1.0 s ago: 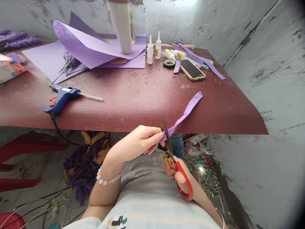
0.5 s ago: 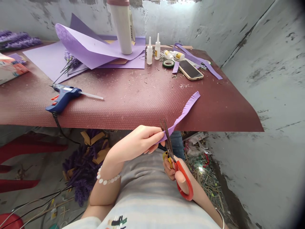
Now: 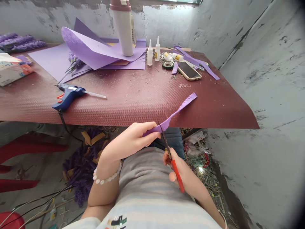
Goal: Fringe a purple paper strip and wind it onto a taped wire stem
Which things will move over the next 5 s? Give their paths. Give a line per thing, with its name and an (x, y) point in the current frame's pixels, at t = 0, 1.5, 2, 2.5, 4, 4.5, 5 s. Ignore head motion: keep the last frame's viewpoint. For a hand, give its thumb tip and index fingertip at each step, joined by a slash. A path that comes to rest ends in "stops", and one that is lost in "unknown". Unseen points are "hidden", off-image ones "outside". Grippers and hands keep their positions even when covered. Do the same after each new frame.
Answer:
fringed purple paper strip: (165, 125) (168, 125) (167, 124) (164, 119) (166, 124) (166, 120) (164, 118)
left hand: (161, 134)/(153, 141) (162, 134)/(161, 140) (162, 131)/(160, 139) (160, 126)/(153, 137) (163, 130)/(160, 140) (162, 127)/(159, 137) (159, 125)/(155, 135)

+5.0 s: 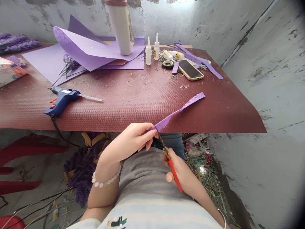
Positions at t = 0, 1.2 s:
fringed purple paper strip: (163, 123) (164, 131)
left hand: (158, 131)/(154, 142) (160, 140)/(158, 149)

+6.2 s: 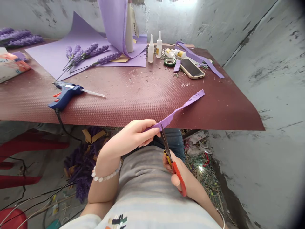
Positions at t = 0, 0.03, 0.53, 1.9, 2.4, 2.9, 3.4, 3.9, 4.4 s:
red-handled scissors: (172, 162) (172, 162) (171, 160) hidden (181, 142) (173, 145) (172, 145) (172, 149) (173, 152)
fringed purple paper strip: (166, 122) (166, 122) (167, 128) (169, 120) (174, 110) (166, 112) (165, 111) (166, 117) (166, 119)
left hand: (162, 129)/(157, 139) (162, 129)/(157, 139) (161, 136)/(160, 144) (164, 126)/(161, 136) (180, 138)/(172, 148) (163, 113)/(164, 126) (161, 113)/(159, 126) (164, 119)/(165, 128) (166, 120)/(167, 130)

